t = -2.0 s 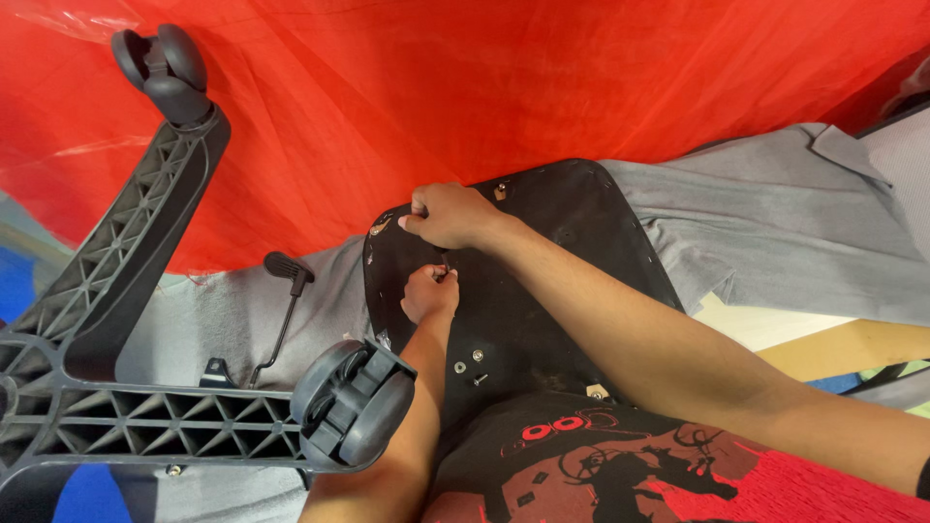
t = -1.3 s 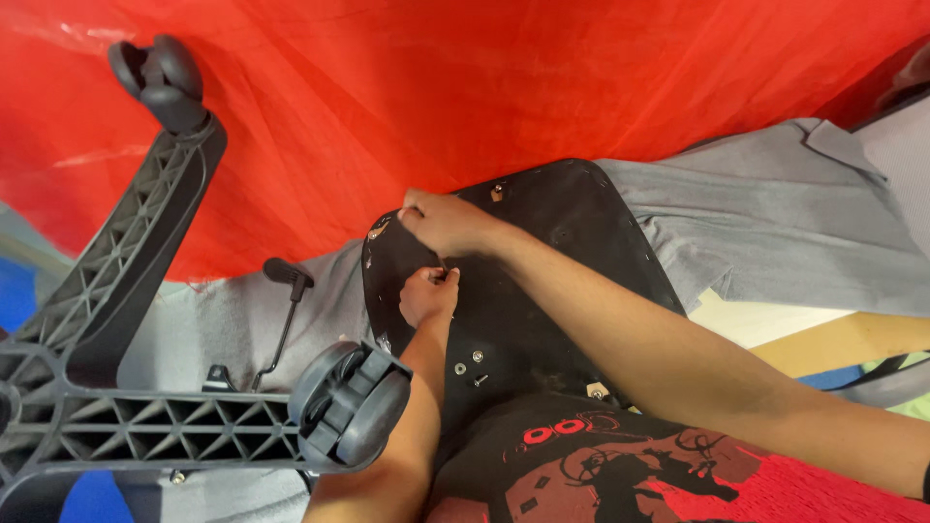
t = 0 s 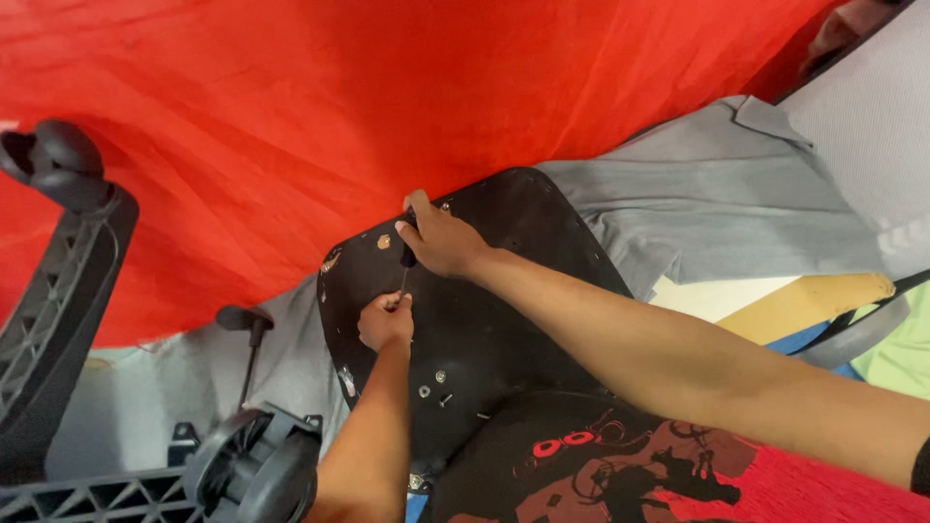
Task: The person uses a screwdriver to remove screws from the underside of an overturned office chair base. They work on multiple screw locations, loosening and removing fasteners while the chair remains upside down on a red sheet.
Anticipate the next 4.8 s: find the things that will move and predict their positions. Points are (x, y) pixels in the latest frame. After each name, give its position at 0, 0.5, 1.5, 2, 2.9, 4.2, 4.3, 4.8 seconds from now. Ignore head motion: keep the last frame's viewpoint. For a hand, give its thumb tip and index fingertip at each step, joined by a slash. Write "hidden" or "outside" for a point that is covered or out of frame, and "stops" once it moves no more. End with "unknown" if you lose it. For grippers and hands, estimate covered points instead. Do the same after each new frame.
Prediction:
black-handled screwdriver: (408, 253) (392, 260) (379, 261) (375, 259) (377, 256) (373, 252) (376, 251) (384, 249)
right hand: (402, 231)/(412, 214) (377, 241)/(381, 214) (362, 231)/(376, 222) (360, 249)/(369, 217) (360, 233)/(369, 212) (343, 233)/(364, 223) (348, 231)/(370, 222) (362, 227)/(381, 217)

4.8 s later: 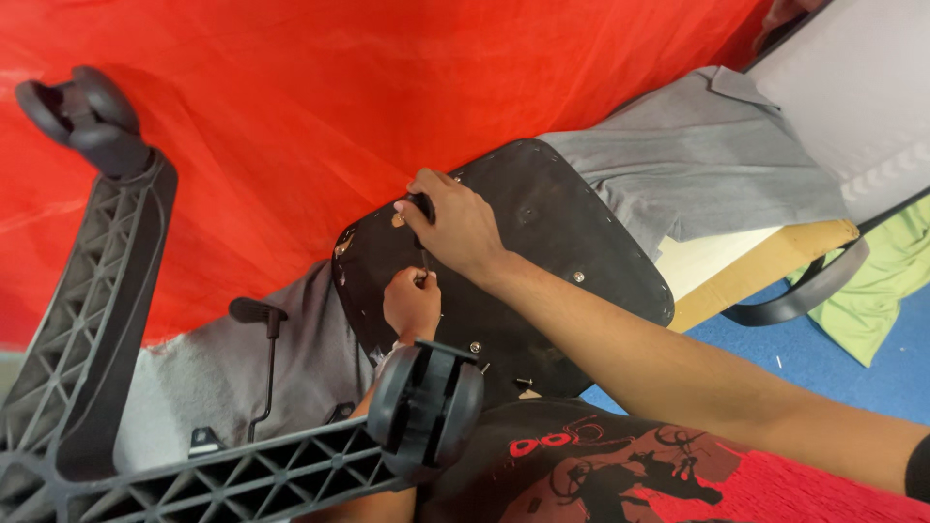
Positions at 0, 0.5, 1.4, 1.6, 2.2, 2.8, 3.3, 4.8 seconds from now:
right hand: (401, 204)/(418, 194) (398, 214)/(395, 196) (392, 210)/(398, 192) (395, 201)/(401, 200) (399, 202)/(400, 192) (405, 198)/(408, 193) (415, 204)/(436, 193) (385, 217)/(411, 208)

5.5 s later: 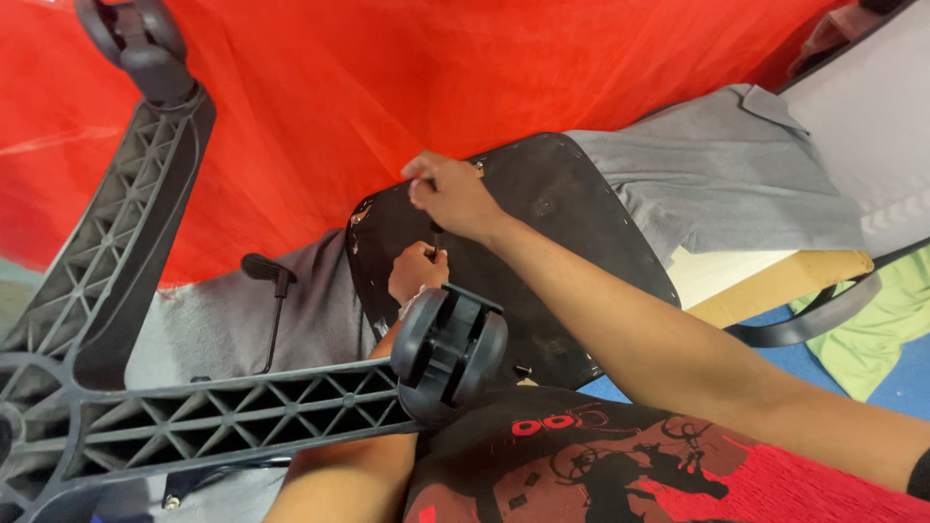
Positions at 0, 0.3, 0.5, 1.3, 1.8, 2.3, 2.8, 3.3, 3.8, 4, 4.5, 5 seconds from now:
black-handled screwdriver: (436, 224) (439, 213) (430, 209) (423, 202) (441, 213) (438, 219) (437, 221) (441, 216) (436, 214) (434, 222) (458, 214) (439, 219)
right hand: (418, 187)/(406, 179) (424, 170)/(417, 168) (413, 177)/(406, 175) (413, 197)/(396, 175) (433, 187)/(421, 170) (421, 190)/(414, 184) (414, 193)/(416, 194) (418, 188)/(425, 188) (419, 194)/(424, 195) (427, 183)/(433, 188) (448, 186)/(478, 204) (429, 206)/(456, 207)

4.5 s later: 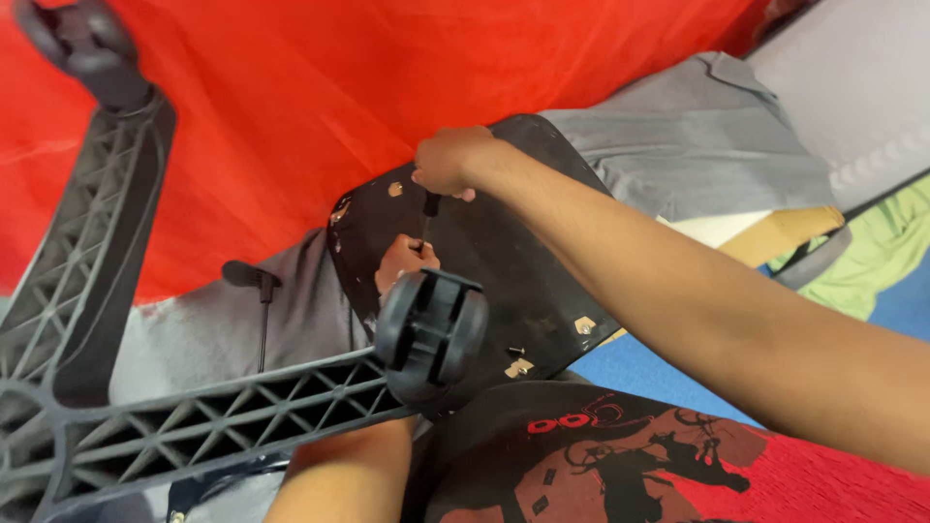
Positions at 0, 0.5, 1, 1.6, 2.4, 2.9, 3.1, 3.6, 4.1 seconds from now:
black-handled screwdriver: (432, 205) (413, 212) (400, 217) (404, 231) (406, 240) (408, 246) (409, 249) (401, 233) (383, 220)
left hand: (427, 247)/(420, 249) (417, 247)/(409, 252) (411, 257)/(396, 254) (404, 256)/(391, 261) (413, 258)/(392, 269) (424, 255)/(404, 260) (414, 255)/(405, 263) stops
right hand: (417, 177)/(450, 192) (400, 200)/(428, 197) (390, 206)/(354, 202) (380, 214)/(374, 216) (416, 247)/(400, 237) (363, 270)/(364, 254) (345, 263)/(347, 251) (366, 260)/(387, 251) (313, 220)/(339, 225)

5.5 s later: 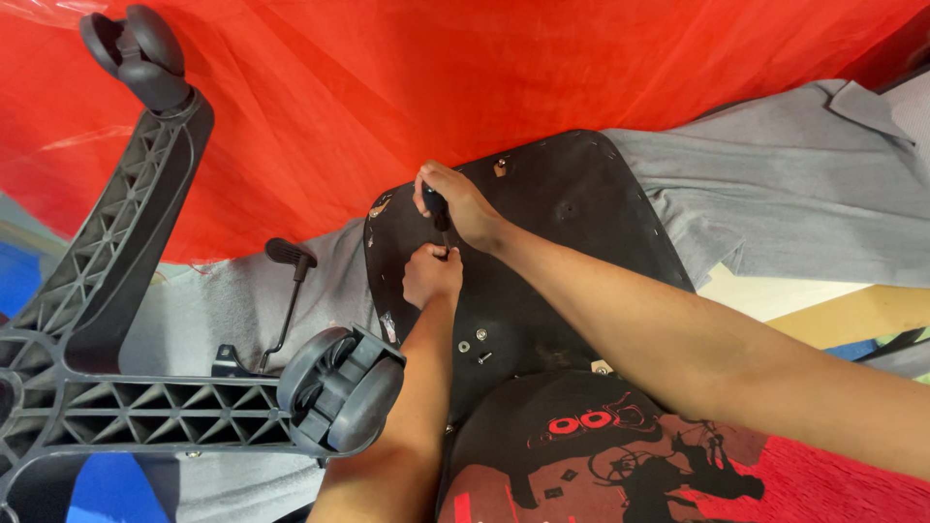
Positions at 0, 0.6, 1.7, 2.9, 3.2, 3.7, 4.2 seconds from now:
black-handled screwdriver: (439, 214) (441, 210) (436, 215) (426, 235) (423, 231) (438, 210) (435, 210)
right hand: (428, 162)/(423, 195) (419, 166)/(420, 184) (412, 173)/(414, 187) (398, 233)/(402, 245) (393, 221)/(399, 237) (412, 158)/(412, 198) (423, 158)/(409, 182)

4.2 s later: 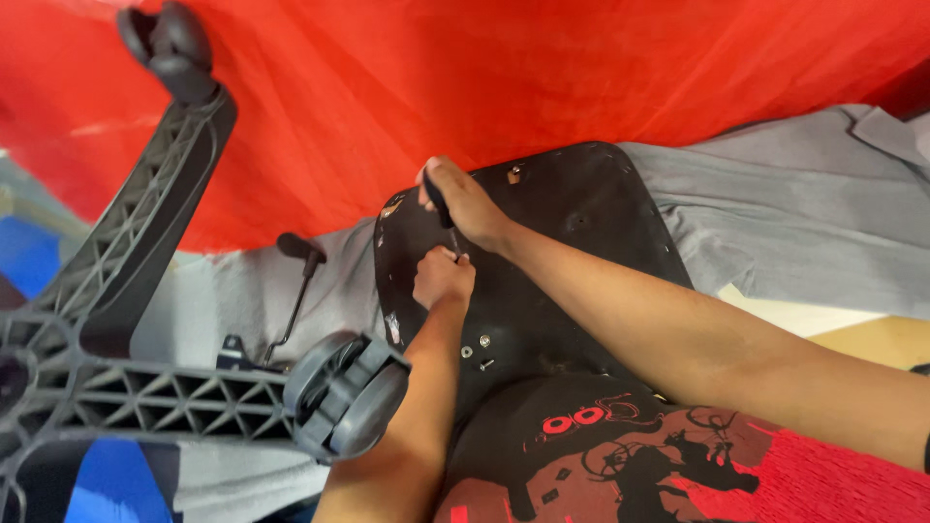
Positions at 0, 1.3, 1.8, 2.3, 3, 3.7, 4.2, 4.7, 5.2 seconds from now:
black-handled screwdriver: (443, 214) (439, 218) (424, 235) (422, 264) (433, 227) (446, 228) stops
left hand: (467, 259)/(455, 258) (467, 255)/(455, 256) (445, 274)/(430, 279) (444, 279)/(429, 281) (455, 266)/(447, 266) (463, 265)/(452, 265) stops
right hand: (434, 162)/(419, 185) (426, 181)/(419, 198) (399, 240)/(401, 235) (404, 271)/(400, 261) (409, 228)/(415, 209) (434, 215)/(434, 196) (445, 202)/(441, 184) (441, 207)/(440, 190) (428, 212)/(439, 189)

